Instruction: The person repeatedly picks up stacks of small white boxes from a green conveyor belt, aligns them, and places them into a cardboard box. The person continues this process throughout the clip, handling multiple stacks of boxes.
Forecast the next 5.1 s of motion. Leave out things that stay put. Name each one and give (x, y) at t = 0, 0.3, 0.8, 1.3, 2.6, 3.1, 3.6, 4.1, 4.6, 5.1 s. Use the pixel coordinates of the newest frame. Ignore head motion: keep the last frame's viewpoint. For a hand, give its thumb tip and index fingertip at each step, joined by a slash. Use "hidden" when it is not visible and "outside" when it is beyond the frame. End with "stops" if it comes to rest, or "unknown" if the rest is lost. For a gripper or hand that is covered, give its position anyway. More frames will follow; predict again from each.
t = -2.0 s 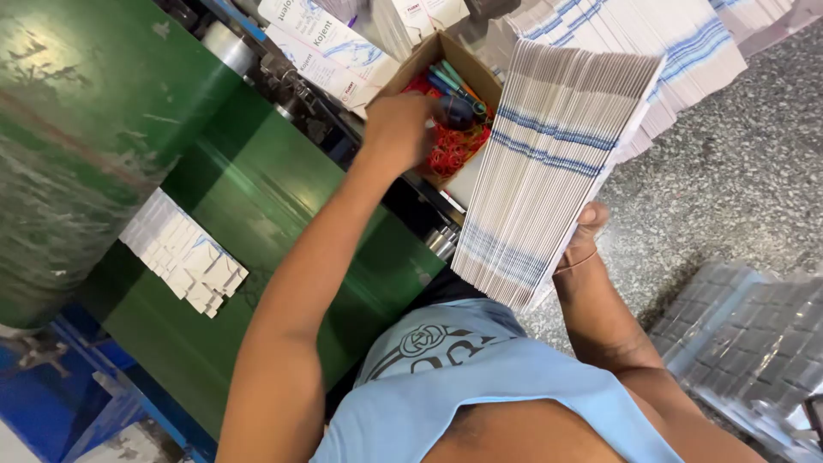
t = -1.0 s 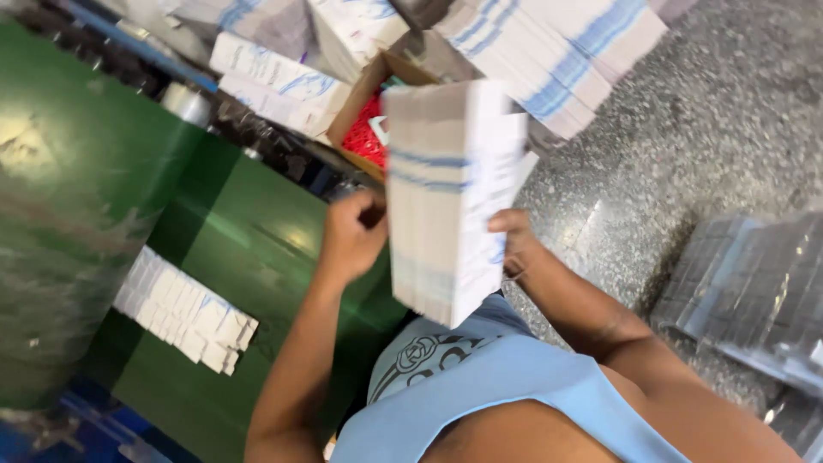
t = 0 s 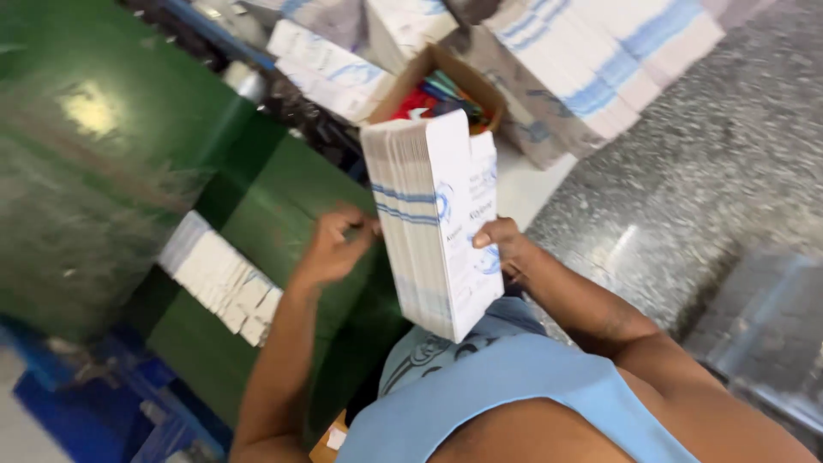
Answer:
stack of flat white Kojent cartons: (435, 221) (396, 254) (411, 171) (371, 160) hidden hidden hidden outside stops
stack of flat white Kojent cartons: (221, 279) (221, 279) (221, 279) (221, 279) (221, 279) (221, 279) (221, 279) (221, 279) (233, 297) (200, 269)
red rubber band: hidden (343, 169) (398, 126) (376, 141) hidden hidden hidden hidden hidden hidden
left hand: (362, 227)/(357, 221) (334, 234)/(332, 150) (397, 254)/(368, 206) (366, 234)/(335, 255) (425, 252)/(423, 248) (423, 252)/(422, 250) (426, 244)/(425, 244) (302, 335)/(276, 330) (244, 313)/(234, 301) (201, 273)/(167, 278)
right hand: (486, 243)/(438, 214) (457, 267)/(410, 192) (431, 182)/(402, 175) (398, 162)/(369, 152) unknown

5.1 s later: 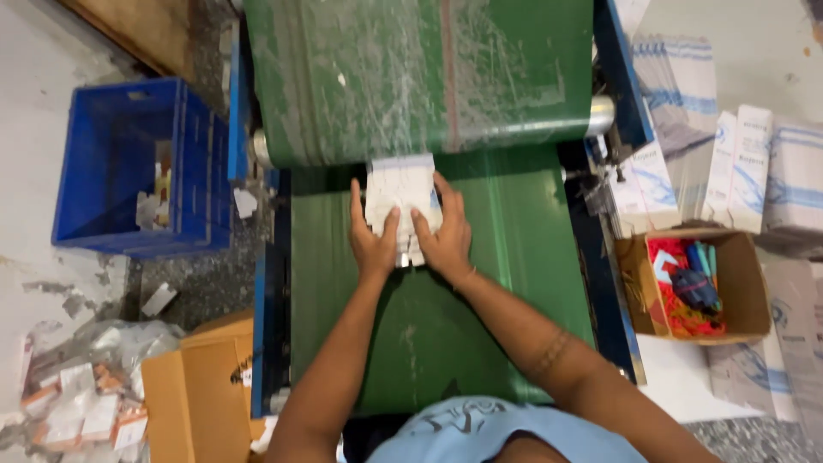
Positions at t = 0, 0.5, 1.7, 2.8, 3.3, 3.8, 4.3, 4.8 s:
stack of flat white Kojent cartons: (401, 206) (400, 214) (397, 222) (392, 231) (392, 231) (388, 234) (407, 294) (515, 219)
left hand: (394, 207)/(364, 181) (391, 226)/(361, 194) (381, 236)/(362, 207) (397, 256)/(361, 222) (398, 261)/(362, 226) (383, 238)/(356, 215) (385, 329)/(372, 279) (484, 306)/(483, 212)
right hand: (415, 210)/(436, 175) (412, 229)/(442, 187) (402, 253)/(435, 202) (405, 266)/(431, 218) (405, 270)/(432, 220) (410, 239)/(428, 189) (412, 319)/(428, 269) (510, 293)/(535, 206)

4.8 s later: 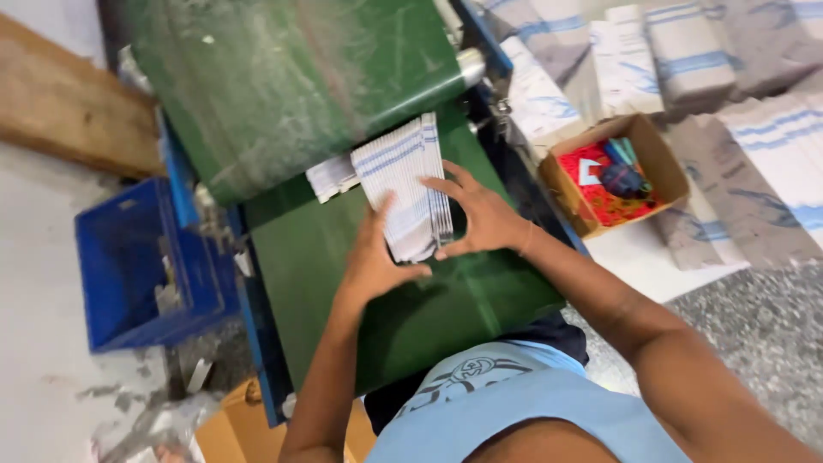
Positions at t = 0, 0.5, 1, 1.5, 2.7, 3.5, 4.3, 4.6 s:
stack of flat white Kojent cartons: (404, 186) (406, 192) (400, 196) (401, 199) (408, 215) (407, 219) (384, 189) (387, 191)
left hand: (425, 275)/(389, 192) (432, 256)/(391, 185) (451, 262)/(398, 206) (452, 270)/(386, 207) (460, 282)/(394, 222) (455, 295)/(390, 229) (294, 185)/(299, 186) (296, 163)/(299, 166)
right hand: (437, 254)/(427, 171) (418, 260)/(403, 184) (401, 234)/(412, 158) (405, 235)/(420, 161) (414, 251)/(428, 174) (412, 258)/(426, 183) (386, 214)/(398, 143) (389, 216)/(400, 146)

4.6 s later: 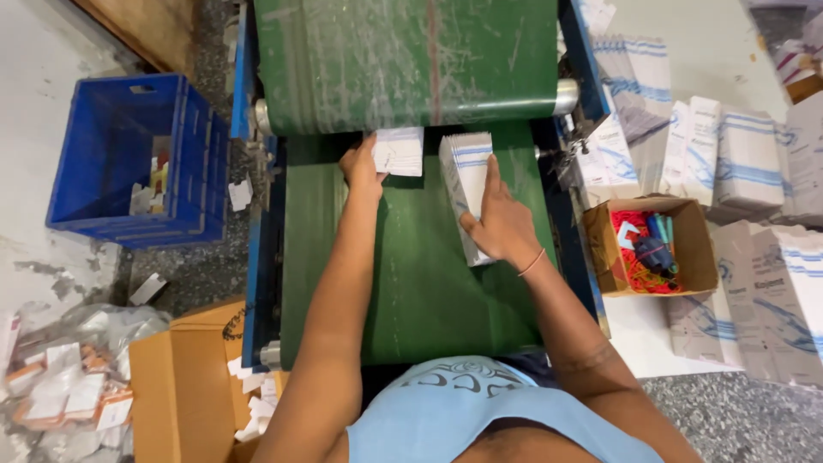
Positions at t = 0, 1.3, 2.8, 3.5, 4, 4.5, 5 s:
stack of flat white Kojent cartons: (469, 193) (464, 222) (478, 206) (477, 211) (479, 216) (478, 221) (481, 201)
small batch of flat white cartons: (399, 152) (434, 227) hidden hidden hidden hidden hidden
left hand: (372, 131)/(372, 134) (463, 318)/(456, 247) (491, 282)/(451, 196) (492, 290)/(451, 203) (494, 298)/(454, 210) (493, 302)/(454, 214) (409, 240)/(398, 221)
right hand: (463, 218)/(499, 155) (466, 276)/(487, 202) (467, 225)/(519, 168) (467, 231)/(517, 174) (469, 238)/(521, 182) (469, 241)/(521, 185) (470, 216)/(521, 164)

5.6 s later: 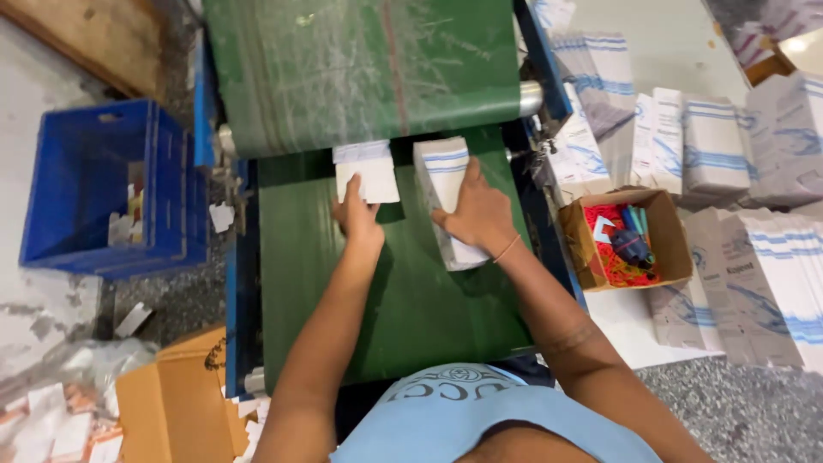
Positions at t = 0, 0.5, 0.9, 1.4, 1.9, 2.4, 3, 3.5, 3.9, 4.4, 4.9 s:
small batch of flat white cartons: (366, 172) (366, 164) (360, 240) (444, 221) hidden hidden hidden hidden hidden hidden hidden
small batch of flat white cartons: hidden hidden (388, 169) (388, 169) (388, 169) (388, 169) (388, 169) (388, 169) (388, 169) (370, 165) (317, 224)
left hand: (355, 176)/(348, 185) (355, 156)/(344, 155) (337, 268)/(321, 247) (461, 306)/(430, 227) (454, 268)/(431, 180) (459, 265)/(419, 197) (467, 270)/(425, 192) (463, 278)/(424, 192) (369, 231)/(357, 217) (348, 163)/(349, 167) (262, 260)/(256, 251)
right hand: (435, 215)/(477, 159) (437, 218)/(478, 165) (444, 221)/(486, 160) (463, 299)/(467, 211) (458, 270)/(461, 198) (458, 269)/(470, 201) (445, 244)/(484, 166) (428, 220)/(486, 164) (431, 229)/(482, 170) (432, 233)/(484, 174) (436, 223)/(488, 165)

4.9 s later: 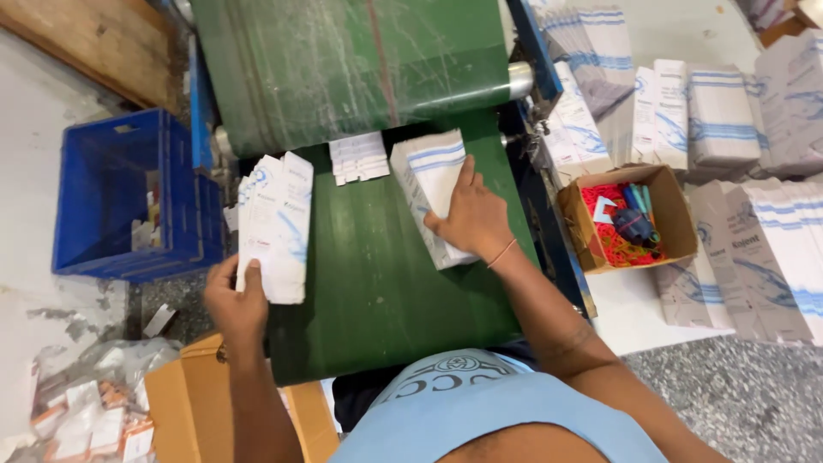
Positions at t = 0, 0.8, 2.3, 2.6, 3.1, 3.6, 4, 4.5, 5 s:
stack of flat white Kojent cartons: (433, 193) (436, 183) (469, 273) (561, 287) (711, 355) (658, 330) (643, 329) (611, 312) (634, 321)
left hand: (261, 261)/(256, 253) (443, 254)/(417, 175) (465, 276)/(462, 252) (544, 267)/(544, 246) (606, 234)/(609, 227) (622, 292)/(620, 284) (612, 319)/(617, 310) (590, 278)/(597, 264) (552, 175)/(561, 169)
right hand: (427, 217)/(477, 157) (450, 252)/(450, 180) (482, 292)/(481, 245) (568, 320)/(560, 280) (701, 401)/(683, 350) (664, 381)/(649, 328) (663, 378)/(635, 325) (645, 366)/(612, 314) (660, 371)/(624, 309)

